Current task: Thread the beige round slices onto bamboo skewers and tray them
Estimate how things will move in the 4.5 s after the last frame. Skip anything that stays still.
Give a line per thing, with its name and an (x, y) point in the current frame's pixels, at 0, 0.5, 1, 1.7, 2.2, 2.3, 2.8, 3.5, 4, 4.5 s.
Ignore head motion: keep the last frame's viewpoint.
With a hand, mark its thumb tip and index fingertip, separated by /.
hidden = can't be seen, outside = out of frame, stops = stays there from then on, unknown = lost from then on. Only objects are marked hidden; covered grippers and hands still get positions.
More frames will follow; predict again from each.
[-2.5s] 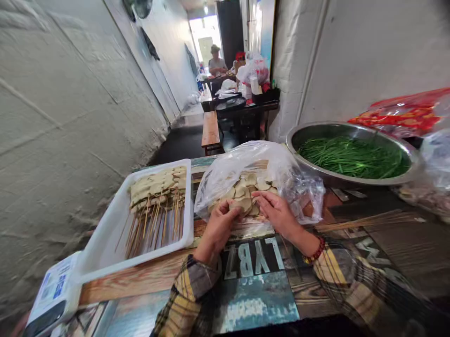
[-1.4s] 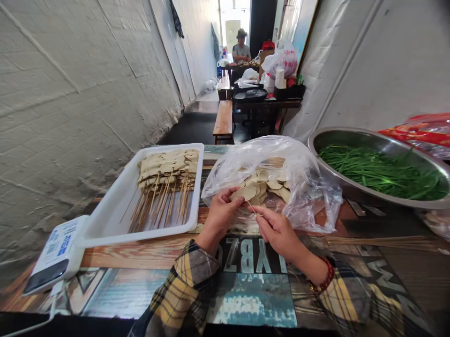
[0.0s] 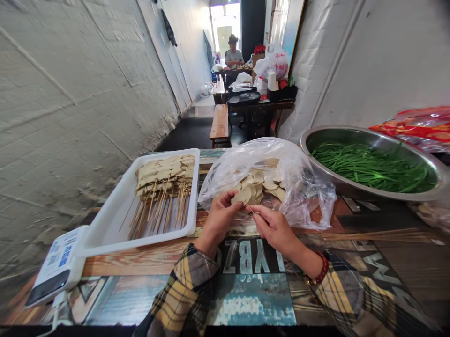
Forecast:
bamboo skewer: (250, 209) (249, 210) (249, 213) (249, 211) (249, 211) (249, 211) (247, 210) (250, 213) (263, 200) (262, 200)
beige round slice: (243, 196) (244, 197) (245, 199) (246, 199) (248, 198) (247, 197) (241, 196) (252, 201) (257, 193) (256, 194)
beige round slice: hidden hidden hidden hidden hidden hidden hidden hidden (239, 195) (246, 202)
left hand: (246, 203)/(240, 195) (241, 199)/(238, 196) (242, 201)/(240, 200) (244, 201)/(241, 200) (243, 200)/(244, 195) (242, 199)/(246, 196) (238, 196)/(239, 200) (250, 203)/(250, 209) (238, 200)/(240, 197) (242, 207)/(241, 208)
right hand: (253, 215)/(244, 209) (253, 217)/(246, 215) (253, 217)/(246, 215) (252, 216)/(246, 215) (252, 215)/(249, 218) (252, 215)/(249, 217) (250, 217)/(247, 220) (252, 213)/(252, 220) (265, 198)/(263, 204) (262, 200)/(262, 207)

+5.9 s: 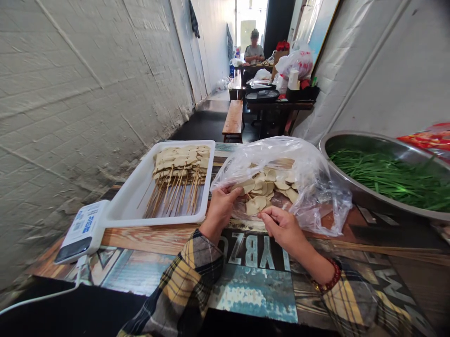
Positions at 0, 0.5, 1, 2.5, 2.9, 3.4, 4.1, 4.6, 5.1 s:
beige round slice: (245, 185) (250, 187) (251, 187) (251, 189) (254, 191) stops
left hand: (246, 188)/(244, 181) (249, 190)/(247, 187) (251, 192)/(250, 189) (248, 188)/(245, 184) (251, 190)/(246, 187) (249, 189)/(245, 188) (251, 188)/(249, 185) (255, 193)/(251, 194) (253, 190)/(254, 190)

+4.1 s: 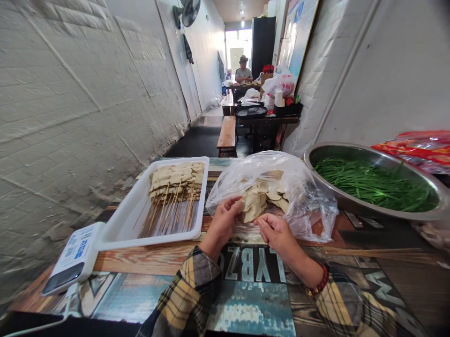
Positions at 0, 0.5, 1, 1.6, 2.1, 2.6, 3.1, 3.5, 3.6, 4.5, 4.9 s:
bamboo skewer: (255, 221) (255, 221) (254, 223) (250, 224) (253, 223) (278, 210) (275, 212) (272, 213) stops
beige round slice: (252, 213) (251, 213) (249, 215) (246, 213) (253, 215) (275, 202) (271, 205) (267, 206) stops
beige round slice: (252, 202) (251, 202) (249, 203) (246, 202) (251, 205) (272, 193) (268, 197) (265, 198) stops
left hand: (244, 201)/(243, 198) (247, 206)/(245, 207) (245, 203)/(248, 203) (242, 200)/(243, 200) (250, 206)/(249, 208) (238, 198)/(240, 199) (235, 202)/(234, 203) (236, 205)/(238, 198) (235, 203)/(238, 198) (232, 203)/(234, 205) (238, 207)/(236, 201)
right hand: (256, 219)/(255, 226) (256, 218)/(255, 226) (254, 221)/(252, 229) (253, 226)/(251, 235) (255, 224)/(254, 233) (280, 207)/(276, 213) (277, 212)/(272, 218) (274, 212)/(270, 219) stops

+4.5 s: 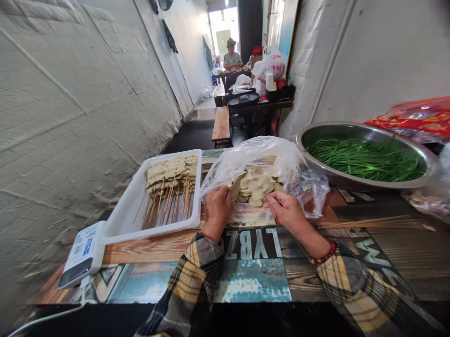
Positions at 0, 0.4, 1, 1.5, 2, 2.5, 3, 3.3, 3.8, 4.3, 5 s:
bamboo skewer: (264, 198) (265, 197) (264, 198) (264, 198) (263, 201) (257, 212) stops
beige round slice: (259, 192) (259, 192) (259, 192) (258, 193) (258, 195) (252, 206) stops
beige round slice: (257, 184) (256, 184) (256, 185) (255, 185) (254, 187) (249, 198) stops
left hand: (228, 192)/(230, 194) (234, 196)/(231, 190) (234, 197)/(233, 193) (230, 191)/(233, 192) (234, 189)/(235, 187) (233, 191)/(230, 191) (233, 190)/(230, 185) (233, 190)/(229, 184) (233, 191)/(230, 184) stops
right hand: (266, 197)/(263, 204) (266, 197)/(263, 204) (265, 197)/(264, 205) (265, 198)/(263, 204) (265, 198)/(263, 206) (258, 211)/(258, 218) stops

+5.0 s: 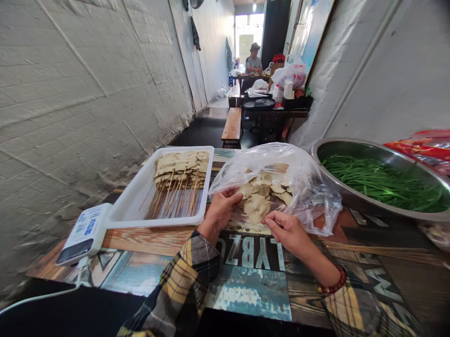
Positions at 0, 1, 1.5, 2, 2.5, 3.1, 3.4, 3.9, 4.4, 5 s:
beige round slice: (258, 213) (258, 214) (258, 213) (258, 213) (257, 211) (257, 211) (255, 213) (253, 212) (247, 208) (250, 211)
beige round slice: (256, 204) (256, 205) (256, 204) (257, 203) (258, 202) (254, 203) (253, 204) (254, 202) (248, 199) (252, 201)
left hand: (246, 195)/(244, 186) (243, 193)/(241, 189) (245, 194)/(243, 192) (247, 195)/(245, 192) (246, 190)/(248, 189) (250, 197)/(247, 193) (244, 189)/(246, 188) (249, 193)/(250, 193) (243, 188)/(242, 188) (249, 192)/(248, 191)

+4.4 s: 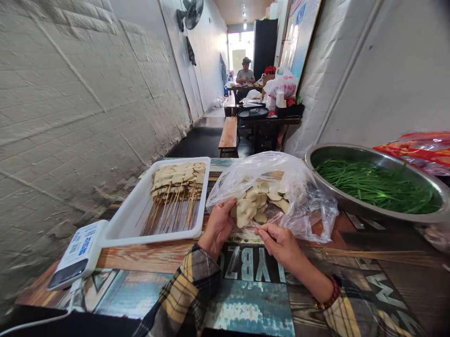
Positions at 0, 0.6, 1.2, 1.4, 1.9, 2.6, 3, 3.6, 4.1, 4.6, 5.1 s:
bamboo skewer: (254, 227) (257, 228) (258, 226) (259, 223) (259, 221) (268, 232) (293, 285) (290, 294) (289, 298) (287, 304) (285, 300)
beige round slice: (245, 218) (248, 221) (252, 221) (253, 214) (256, 209) (267, 219) (297, 268) (291, 277) (294, 281) (287, 287) (285, 283)
beige round slice: (246, 209) (249, 210) (254, 210) (257, 205) (254, 201) (262, 210) (290, 251) (284, 261) (286, 265) (281, 268) (280, 267)
beige round slice: (243, 200) (246, 202) (250, 202) (252, 196) (248, 196) (255, 204) (281, 244) (274, 252) stops
left hand: (240, 198)/(239, 198) (246, 202)/(245, 201) (250, 203)/(250, 204) (250, 200)/(254, 198) (257, 208)/(255, 202) (268, 221)/(265, 215) (294, 272)/(288, 254) (289, 273)/(284, 260) (294, 281)/(288, 267) (272, 258)/(269, 246) (272, 255)/(269, 250)
right hand: (258, 230)/(256, 239) (261, 232)/(259, 239) (262, 228)/(259, 234) (264, 222)/(258, 229) (263, 225)/(259, 232) (274, 239)/(267, 243) (300, 292)/(290, 293) (297, 305)/(286, 304) (294, 304)/(285, 304) (292, 307)/(284, 306) (288, 307)/(282, 305)

